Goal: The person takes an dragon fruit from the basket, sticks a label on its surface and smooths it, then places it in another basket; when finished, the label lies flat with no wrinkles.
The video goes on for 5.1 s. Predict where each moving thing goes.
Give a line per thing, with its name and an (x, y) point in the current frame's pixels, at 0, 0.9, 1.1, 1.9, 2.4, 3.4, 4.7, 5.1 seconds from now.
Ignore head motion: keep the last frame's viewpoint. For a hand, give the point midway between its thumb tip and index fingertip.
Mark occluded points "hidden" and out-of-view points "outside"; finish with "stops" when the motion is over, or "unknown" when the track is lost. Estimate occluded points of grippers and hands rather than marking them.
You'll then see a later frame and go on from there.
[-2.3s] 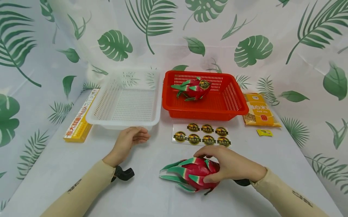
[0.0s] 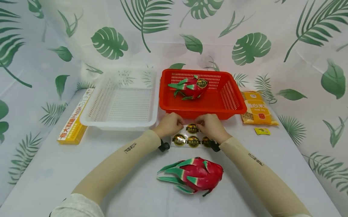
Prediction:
round gold and black sticker label: (192, 128) (192, 128) (194, 128) (204, 138) (212, 151) (214, 179) stops
left hand: (189, 126) (188, 124) (188, 124) (205, 131) (209, 149) (210, 179) stops
right hand: (201, 124) (200, 123) (202, 124) (214, 135) (219, 145) (224, 176) (227, 179) (228, 178)

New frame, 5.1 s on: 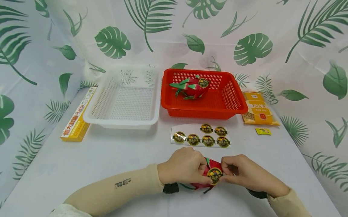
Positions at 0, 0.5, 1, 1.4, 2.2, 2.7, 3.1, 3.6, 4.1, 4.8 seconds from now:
red and green dragon fruit: (200, 176) (199, 175) (197, 173) (200, 172) (200, 175) (201, 170) (201, 146) (198, 108) (201, 91) (205, 98)
round gold and black sticker label: (215, 175) (212, 175) (212, 178) (210, 180) (208, 182) (209, 177) (210, 152) (207, 111) (208, 93) (211, 98)
left hand: (210, 178) (205, 173) (201, 167) (209, 171) (208, 174) (209, 170) (210, 147) (207, 109) (209, 91) (210, 96)
right hand: (229, 177) (209, 169) (203, 172) (217, 154) (230, 112) (229, 110) stops

